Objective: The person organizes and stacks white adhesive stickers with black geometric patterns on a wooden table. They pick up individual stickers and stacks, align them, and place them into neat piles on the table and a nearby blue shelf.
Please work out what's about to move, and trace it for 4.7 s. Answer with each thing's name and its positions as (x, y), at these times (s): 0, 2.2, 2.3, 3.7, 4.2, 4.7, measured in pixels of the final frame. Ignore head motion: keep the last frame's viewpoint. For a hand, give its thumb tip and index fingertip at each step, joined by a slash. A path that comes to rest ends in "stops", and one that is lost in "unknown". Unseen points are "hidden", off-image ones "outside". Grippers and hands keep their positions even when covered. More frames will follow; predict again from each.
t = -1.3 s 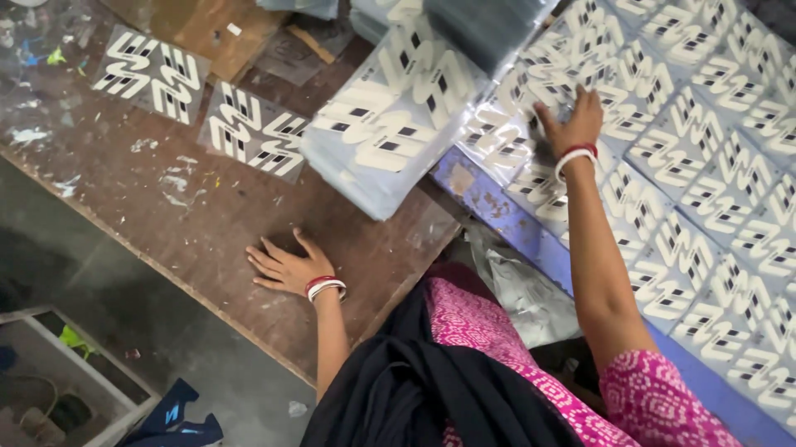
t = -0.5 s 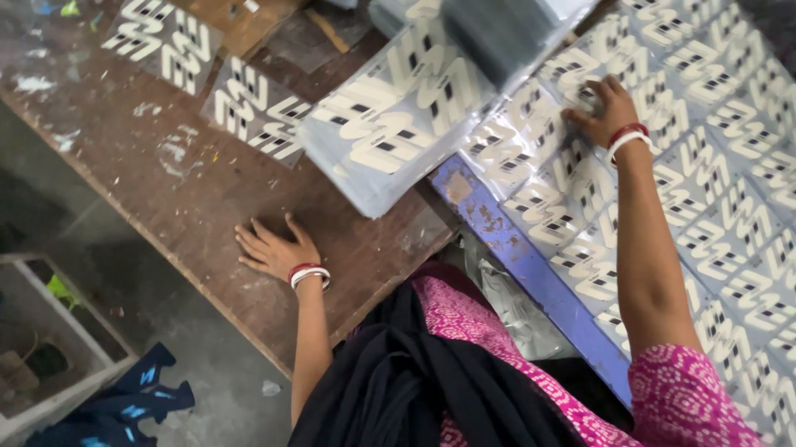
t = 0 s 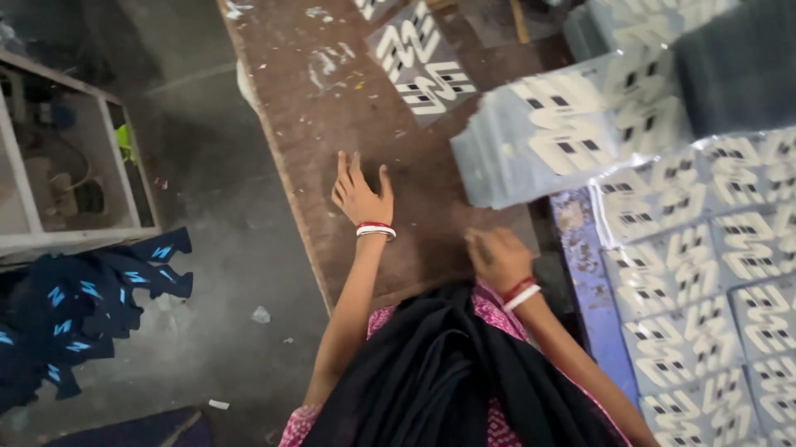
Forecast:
clear sticker sheet with white and black logos: (371, 6) outside outside (459, 196) (453, 206) (506, 268)
left hand: (381, 168)/(353, 154) (398, 4)/(395, 10) outside/(389, 3) (474, 248)/(465, 242) (407, 226)/(400, 219) (399, 217)/(393, 208)

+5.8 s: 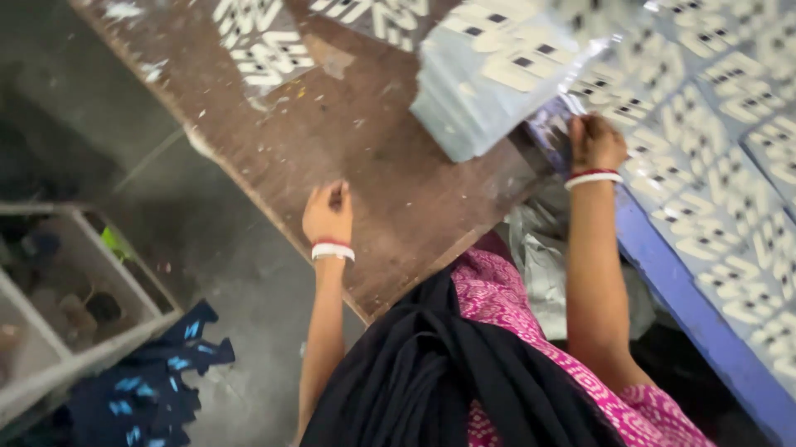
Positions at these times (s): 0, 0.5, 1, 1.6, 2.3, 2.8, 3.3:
clear sticker sheet with white and black logos: (261, 40) (247, 54) (239, 52) (245, 52) (284, 131) (334, 166) (377, 154)
left hand: (343, 185)/(339, 185) (285, 103)/(284, 105) (284, 94)/(279, 92) (281, 94)/(280, 97) (363, 171)/(357, 172) (325, 59)/(316, 62) outside
right hand: (595, 116)/(594, 116) (503, 233)/(507, 237) (438, 230)/(444, 229) (412, 212)/(418, 210) (387, 184)/(377, 181) (402, 188)/(399, 186) (445, 204)/(444, 199)

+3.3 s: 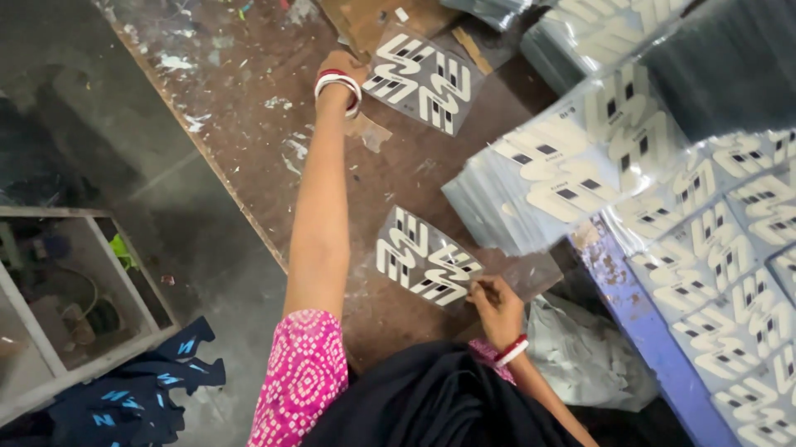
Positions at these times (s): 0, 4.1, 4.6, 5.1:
clear sticker sheet with white and black logos: (420, 81) hidden hidden (566, 281)
clear sticker sheet with white and black logos: (425, 258) outside outside hidden
right hand: (475, 288)/(474, 281) outside outside outside

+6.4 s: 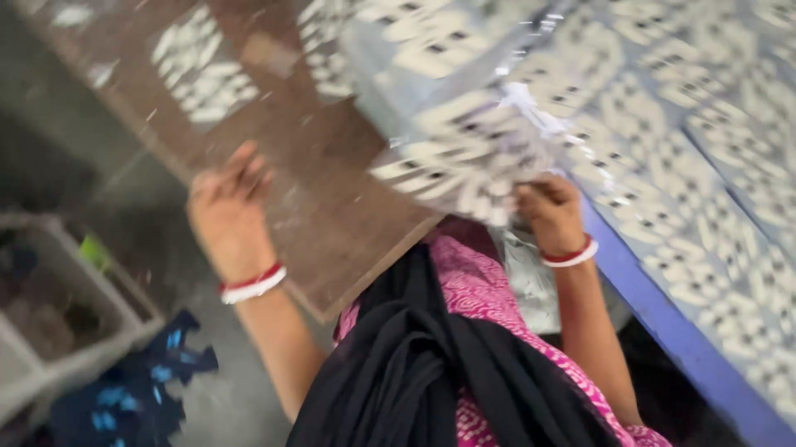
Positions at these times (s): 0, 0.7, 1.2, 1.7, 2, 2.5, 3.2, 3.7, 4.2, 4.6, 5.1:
clear sticker sheet with white and black logos: (463, 155) (706, 76) hidden hidden hidden hidden hidden hidden hidden hidden hidden
clear sticker sheet with white and black logos: (326, 47) (326, 47) (326, 47) (326, 47) (367, 57) (331, 70) (404, 226) (668, 190) (635, 135) (629, 130) hidden
left hand: (207, 184)/(220, 173) (252, 167)/(264, 171) (266, 182)/(277, 180) (316, 42)/(315, 43) (318, 21)/(318, 19) (279, 77)/(274, 75) (392, 206)/(402, 195) (399, 156)/(402, 134) (353, 165)/(349, 145) (306, 178)/(303, 163) (318, 223)/(309, 209)
right hand: (528, 194)/(532, 185) (684, 104)/(698, 105) (674, 109)/(674, 112) (572, 198)/(574, 197) (553, 223)/(553, 220) (488, 224)/(487, 219) (432, 208)/(418, 183) (707, 245)/(716, 247) (619, 190)/(626, 194) (610, 190)/(627, 192) (331, 157)/(328, 156)

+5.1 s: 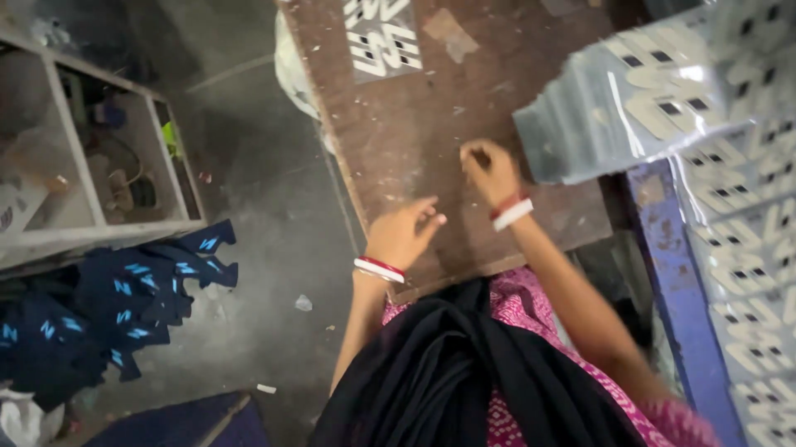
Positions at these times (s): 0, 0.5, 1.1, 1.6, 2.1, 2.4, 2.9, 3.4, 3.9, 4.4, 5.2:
clear sticker sheet with white and black logos: (382, 35) (371, 47) (374, 131) (466, 211) outside outside outside hidden hidden hidden hidden
clear sticker sheet with white and black logos: hidden hidden (582, 23) (582, 23) (582, 23) (582, 23) (582, 23) (582, 23) (582, 23) (583, 44) (481, 50)
left hand: (440, 218)/(432, 200) (385, 229)/(382, 221) (374, 203)/(372, 196) (434, 170)/(428, 167) (473, 128)/(459, 126) (500, 131)/(485, 125) (512, 135)/(496, 129) (457, 178)/(454, 171) (494, 69)/(492, 66) (535, 7)/(536, 9) (440, 22)/(442, 8)
right hand: (466, 155)/(463, 153) outside (360, 72)/(356, 64) (505, 223)/(501, 206) outside outside outside (655, 245)/(636, 268) (492, 219)/(501, 226) (498, 215)/(506, 223) (526, 180)/(537, 170)

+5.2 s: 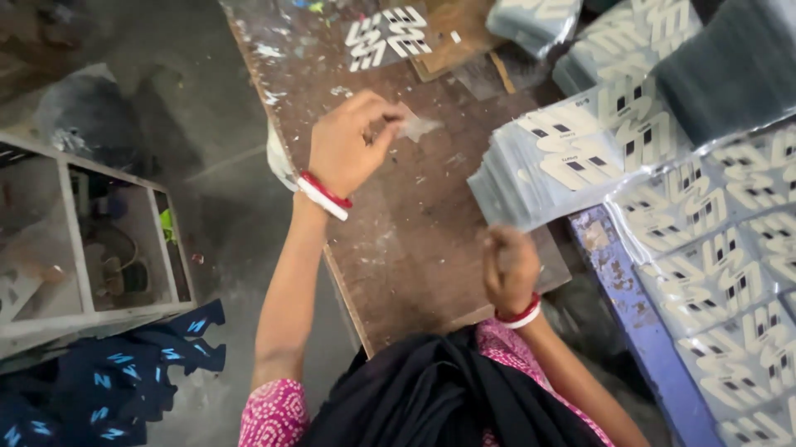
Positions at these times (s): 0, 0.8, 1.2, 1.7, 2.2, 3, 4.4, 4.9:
clear sticker sheet with white and black logos: (429, 139) (636, 358) outside outside hidden hidden hidden hidden
clear sticker sheet with white and black logos: hidden (442, 140) (442, 140) (442, 140) (442, 140) (442, 140) (395, 211) (448, 237)
left hand: (397, 117)/(398, 107) (607, 332)/(627, 305) (624, 312)/(628, 291) (591, 291)/(589, 275) (574, 304)/(575, 290) (401, 184)/(397, 184) (421, 261)/(416, 266) (396, 165)/(391, 167)
right hand: (490, 240)/(497, 230) (640, 354)/(648, 322) outside outside outside (480, 258)/(476, 248) (432, 254)/(424, 254) (496, 270)/(494, 265)

